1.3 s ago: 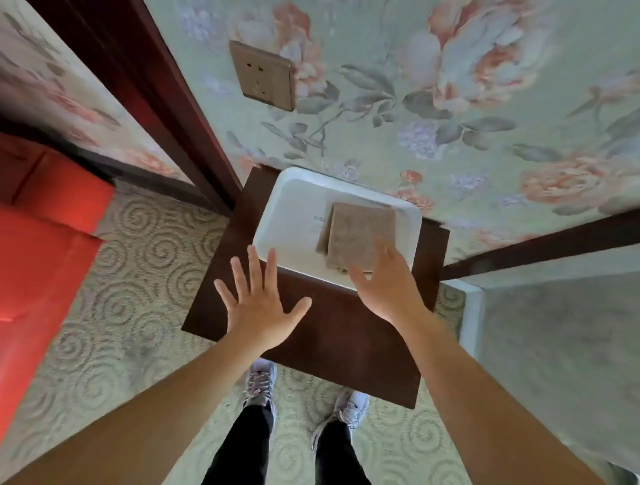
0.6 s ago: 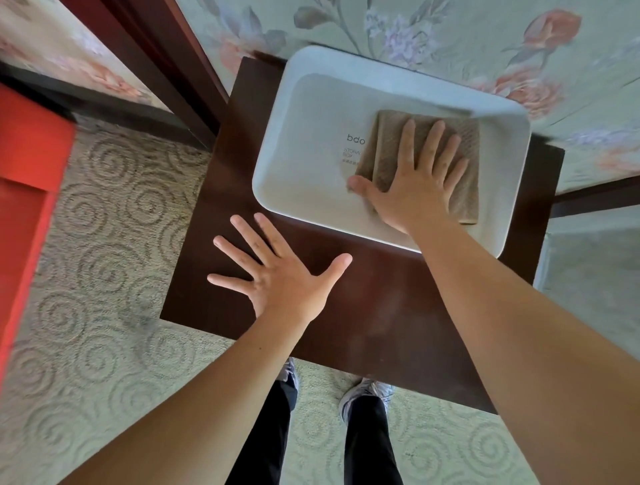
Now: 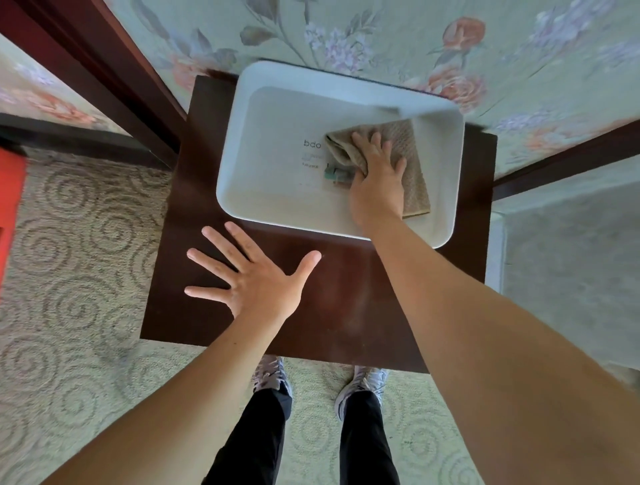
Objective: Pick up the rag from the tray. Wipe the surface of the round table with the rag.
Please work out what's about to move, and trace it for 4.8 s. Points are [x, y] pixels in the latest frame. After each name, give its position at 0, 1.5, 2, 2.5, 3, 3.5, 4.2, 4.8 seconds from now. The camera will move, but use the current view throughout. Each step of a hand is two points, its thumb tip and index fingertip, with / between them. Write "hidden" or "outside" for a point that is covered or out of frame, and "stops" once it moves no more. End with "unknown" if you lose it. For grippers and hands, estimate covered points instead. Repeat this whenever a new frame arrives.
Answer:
beige folded rag: [384, 163] hidden hidden hidden hidden outside outside outside

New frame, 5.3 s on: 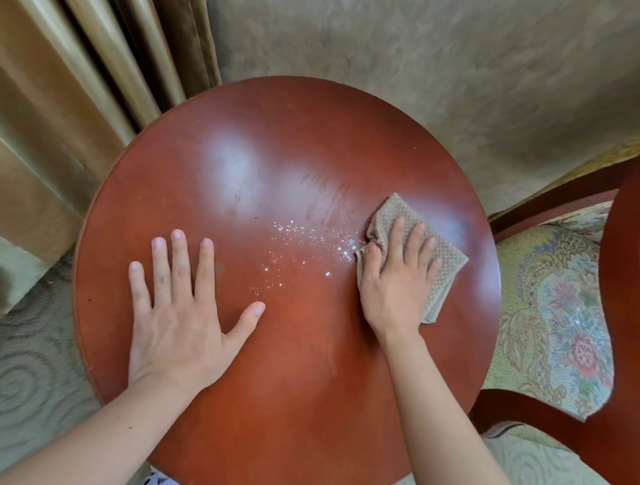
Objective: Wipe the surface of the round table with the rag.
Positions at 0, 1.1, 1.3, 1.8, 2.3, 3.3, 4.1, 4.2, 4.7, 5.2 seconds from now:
beige folded rag: [412, 257] [442, 178] [345, 186] [285, 201] [312, 347] [329, 275] [362, 227] [390, 213] [361, 238] [293, 352]
left hand: [256, 298]/[199, 242] [247, 292]/[199, 243] [255, 297]/[201, 242] [261, 303]/[201, 241] [235, 287]/[198, 240] [229, 288]/[197, 239] [234, 287]/[198, 239] [237, 288]/[198, 239] [227, 284]/[205, 239] [228, 290]/[204, 241]
right hand: [376, 244]/[405, 218] [451, 179]/[430, 174] [323, 169]/[304, 163] [258, 198]/[249, 180] [262, 373]/[275, 317] [269, 277]/[321, 235] [315, 226]/[347, 192] [346, 205]/[376, 176] [317, 224]/[344, 197] [230, 368]/[259, 313]

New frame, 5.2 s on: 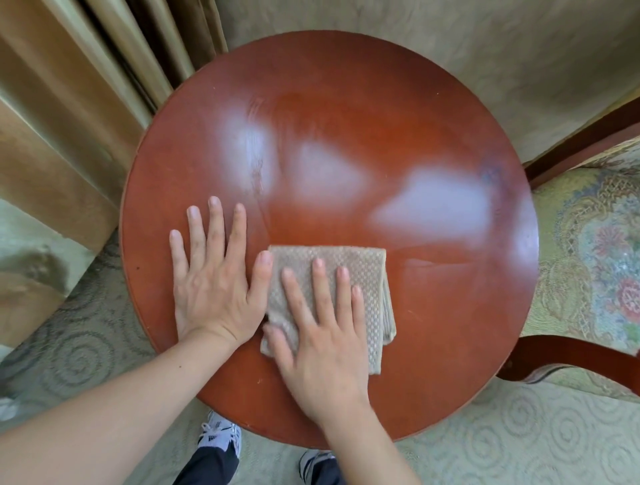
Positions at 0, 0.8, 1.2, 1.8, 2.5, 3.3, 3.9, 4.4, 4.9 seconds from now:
beige folded rag: [328, 305] [447, 247] [349, 232] [343, 248] [363, 167] [350, 161] [415, 322] [312, 215] [398, 296]
left hand: [262, 249]/[233, 206] [279, 255]/[234, 207] [276, 254]/[232, 209] [279, 252]/[233, 207] [275, 251]/[234, 205] [269, 248]/[233, 206] [265, 253]/[232, 210] [255, 250]/[224, 205] [256, 256]/[231, 211]
right hand: [271, 322]/[292, 271] [393, 238]/[440, 209] [291, 238]/[323, 195] [294, 261]/[316, 216] [299, 176]/[340, 136] [307, 158]/[320, 124] [358, 317]/[390, 283] [257, 239]/[265, 194] [373, 334]/[359, 296]

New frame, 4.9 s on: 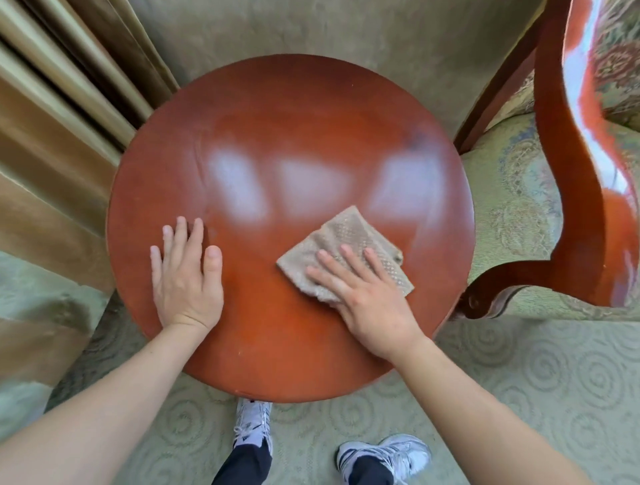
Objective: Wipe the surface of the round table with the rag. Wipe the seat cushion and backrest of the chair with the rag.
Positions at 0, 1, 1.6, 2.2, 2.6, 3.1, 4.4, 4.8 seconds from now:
beige folded rag: [345, 258] outside outside outside outside [599, 200] [602, 190] [625, 226]
left hand: [208, 245]/[192, 219] outside outside [580, 223]/[545, 194] [575, 222]/[542, 194] [572, 221]/[535, 198] [585, 179]/[548, 148] [582, 177]/[547, 147]
right hand: [330, 294]/[313, 265] outside outside outside outside/[623, 168] [602, 188]/[572, 179] [582, 193]/[563, 180] outside/[613, 229]

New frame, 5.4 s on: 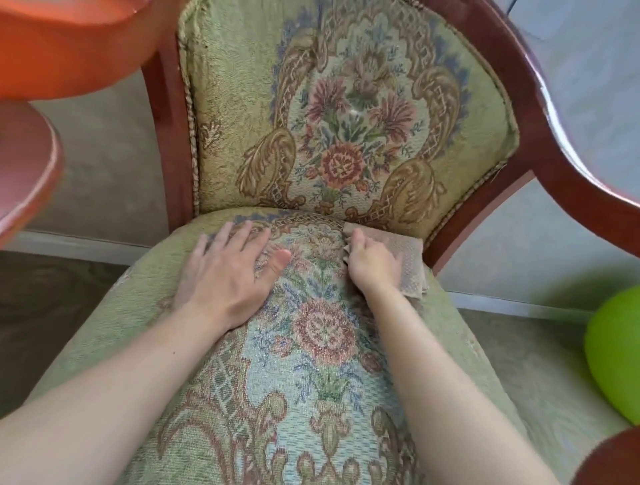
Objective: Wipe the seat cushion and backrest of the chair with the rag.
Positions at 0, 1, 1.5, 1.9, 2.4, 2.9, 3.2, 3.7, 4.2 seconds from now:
beige folded rag: [388, 260] [483, 265] [325, 286] [430, 219] [447, 126] [386, 96] [365, 134] [381, 169] [414, 99]
left hand: [286, 252]/[267, 222] [279, 244]/[266, 222] [259, 230]/[244, 213] [297, 184]/[278, 153] [341, 140]/[336, 82] [332, 130]/[333, 70] [330, 134]/[331, 73] [326, 141]/[325, 82] [325, 143]/[323, 84]
right hand: [359, 232]/[348, 244] [545, 213]/[491, 229] [294, 259]/[279, 307] [493, 188]/[447, 175] [492, 119]/[457, 134] [354, 91]/[371, 67] [335, 131]/[343, 109] [429, 150]/[400, 140] [394, 73]/[369, 81]

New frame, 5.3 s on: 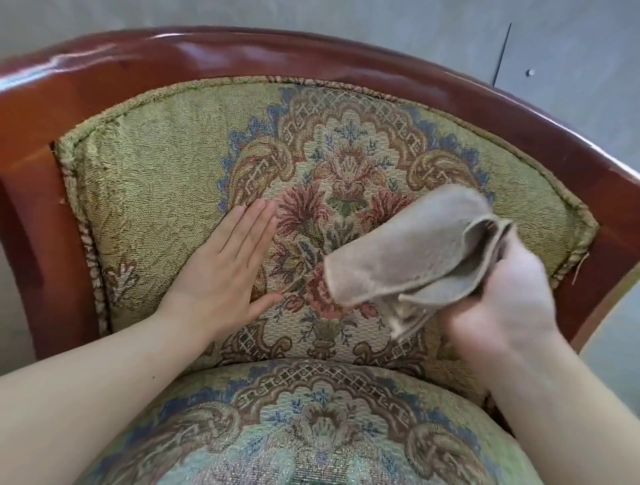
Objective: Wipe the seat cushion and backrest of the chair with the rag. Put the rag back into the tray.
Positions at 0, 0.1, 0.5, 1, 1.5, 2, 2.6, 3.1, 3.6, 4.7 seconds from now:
beige folded rag: [415, 258] [462, 196] [350, 202] [323, 321] [403, 262] [363, 249] [373, 319] [426, 228] [347, 301] hidden
left hand: [287, 288]/[263, 206] [286, 292]/[263, 208] [287, 296]/[261, 207] [282, 310]/[255, 213] [270, 321]/[251, 227] stops
right hand: [500, 218]/[449, 204] [504, 172]/[452, 165] [304, 203]/[305, 178] [299, 308]/[271, 311] [492, 189]/[426, 191] [308, 239]/[308, 221] [314, 330]/[303, 304] [388, 184]/[363, 220] [290, 302]/[276, 314] unknown

